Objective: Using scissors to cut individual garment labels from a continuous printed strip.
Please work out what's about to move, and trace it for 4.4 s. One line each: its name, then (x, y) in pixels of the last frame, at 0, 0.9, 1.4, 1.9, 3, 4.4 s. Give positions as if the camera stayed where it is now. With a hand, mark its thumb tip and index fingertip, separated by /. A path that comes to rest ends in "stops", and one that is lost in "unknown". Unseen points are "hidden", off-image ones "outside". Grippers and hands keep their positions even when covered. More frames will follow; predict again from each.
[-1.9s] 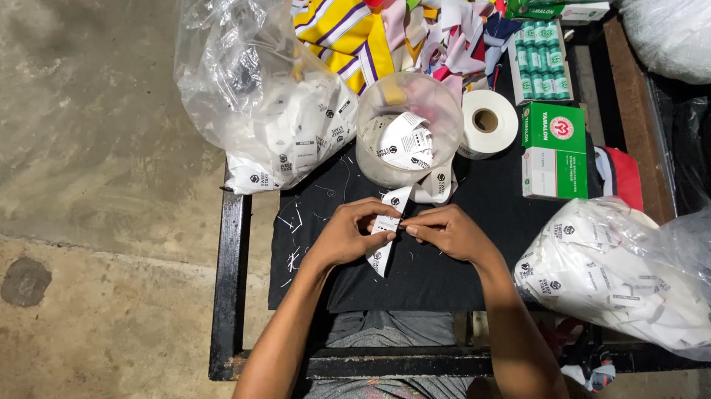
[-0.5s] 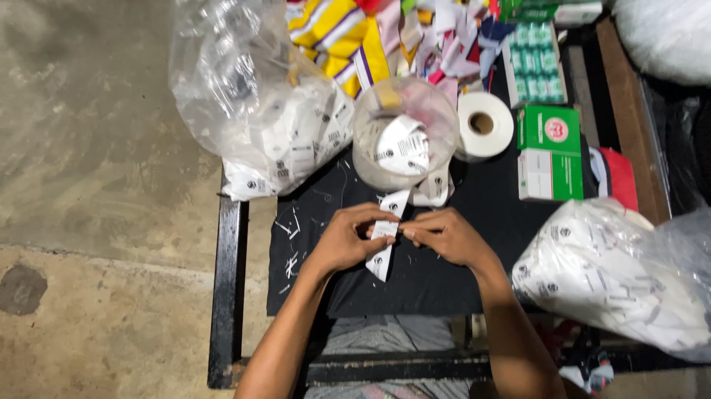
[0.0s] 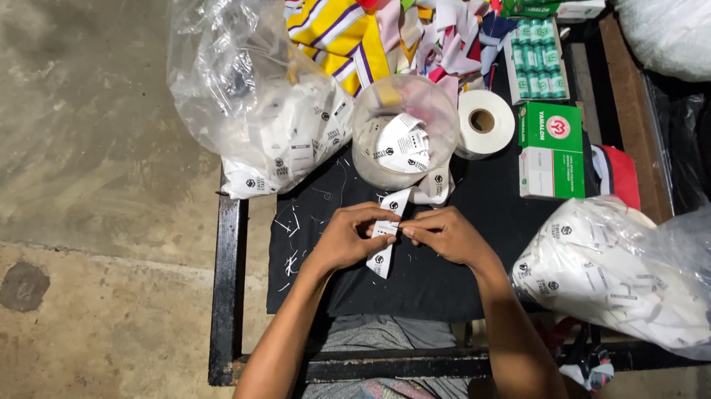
long white printed label strip: (390, 215) (391, 209) (392, 208) (395, 208) (397, 207) (404, 208)

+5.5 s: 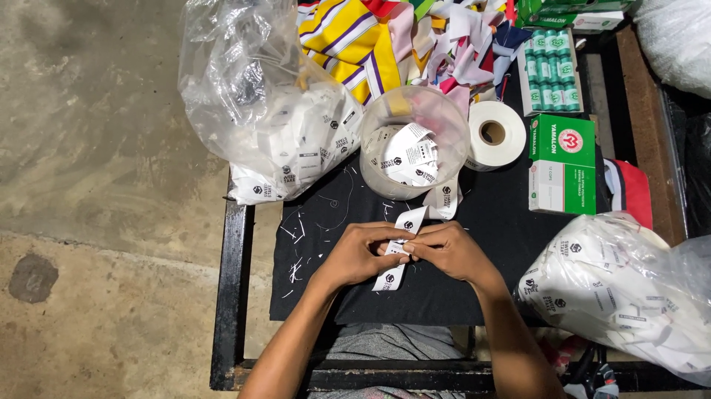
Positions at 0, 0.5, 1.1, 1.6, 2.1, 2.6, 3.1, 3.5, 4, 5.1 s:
small thread snips: hidden hidden (407, 232) (421, 236) (429, 234) (430, 229) stops
long white printed label strip: (408, 225) (409, 225) (442, 202) (442, 202) (442, 202) (440, 207) (451, 208) (448, 210) (420, 217) (419, 213)
short cut white label: hidden hidden (373, 268) (392, 235) (390, 219) (427, 138) hidden hidden hidden hidden
left hand: (405, 261)/(413, 239) (407, 262)/(415, 238) (386, 266)/(396, 226) (383, 213)/(382, 204) (394, 221)/(399, 214) (416, 153)/(441, 120) (410, 153)/(425, 154) (400, 142)/(410, 138) (374, 205)/(389, 205) (381, 230)/(376, 220)
right hand: (409, 246)/(398, 246) (408, 247)/(398, 246) (421, 250)/(409, 246) (397, 244)/(401, 247) (405, 239)/(398, 230) (408, 237)/(407, 238) (412, 233)/(404, 224) (410, 234)/(403, 227) (411, 228)/(403, 212) (411, 228)/(401, 227)

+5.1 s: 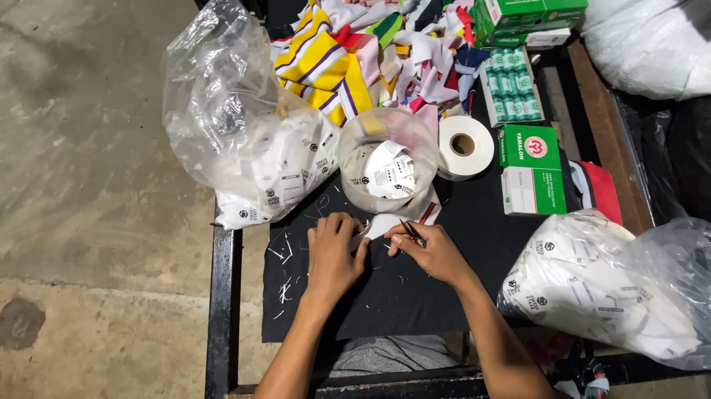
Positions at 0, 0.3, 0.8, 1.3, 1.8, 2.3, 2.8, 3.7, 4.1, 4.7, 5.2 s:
small thread snips: (412, 233) (419, 231) (430, 226) (419, 247) (421, 247) (416, 248) (421, 250) (415, 252) (414, 257) stops
long white printed label strip: (393, 221) (390, 224) (396, 240) (393, 249) (387, 252) (383, 250) (381, 239) (392, 245) stops
left hand: (365, 242)/(360, 232) (366, 245)/(366, 243) (377, 245)/(377, 240) (388, 244)/(390, 233) (384, 253)/(388, 240) (383, 260)/(382, 235) (388, 243)/(379, 217) (386, 256)/(391, 240) (391, 262)/(392, 246) stops
right hand: (392, 238)/(384, 237) (396, 237)/(391, 237) (404, 234)/(402, 231) (397, 260)/(396, 257) (402, 256)/(399, 261) (403, 254)/(390, 254) (398, 268)/(393, 258) (423, 257)/(403, 253) (416, 262)/(411, 264) (416, 261)/(406, 263) (416, 259)/(408, 258)

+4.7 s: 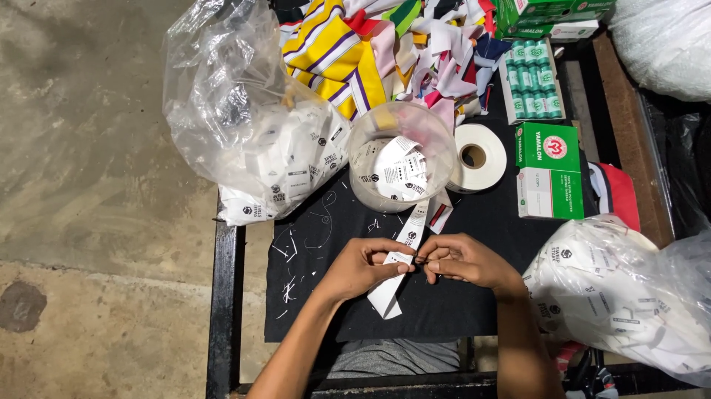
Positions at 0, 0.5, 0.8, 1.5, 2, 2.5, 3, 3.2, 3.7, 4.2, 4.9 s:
left hand: (403, 268)/(408, 251) (403, 267)/(404, 247) (409, 266)/(412, 240) stops

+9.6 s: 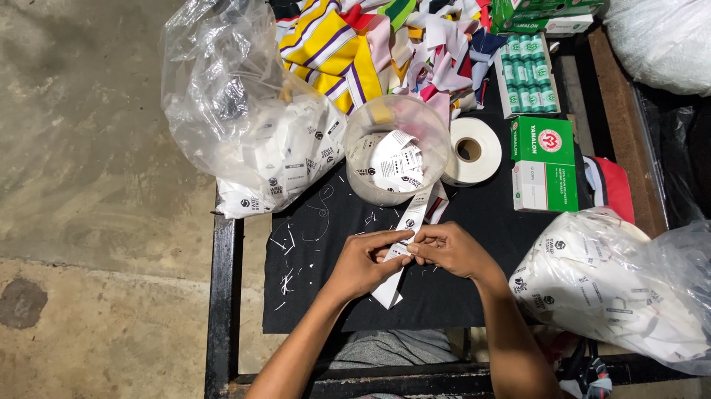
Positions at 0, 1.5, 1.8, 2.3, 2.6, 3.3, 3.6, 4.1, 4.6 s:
small thread snips: hidden hidden hidden (410, 246) (409, 245) (425, 231) (431, 232) (426, 231) (425, 230)
long white printed label strip: (404, 238) (407, 236) (406, 235) (415, 220) (423, 211) stops
longer cut white label: hidden hidden hidden (385, 275) (378, 260) (390, 237) (392, 241) (376, 198) hidden
left hand: (405, 260)/(411, 232) (405, 260)/(412, 233) (406, 262)/(413, 234) (399, 263)/(400, 213) (385, 231)/(379, 213) (384, 236)/(379, 214) (394, 249)/(393, 229) (369, 200)/(373, 185) (401, 141)/(415, 120)
right hand: (410, 248)/(410, 254) (409, 247)/(413, 254) (408, 248)/(412, 255) (413, 251)/(416, 254) (385, 266)/(386, 254) (400, 242)/(396, 234) (401, 238)/(399, 226) (409, 232)/(407, 234) (405, 233)/(401, 232)

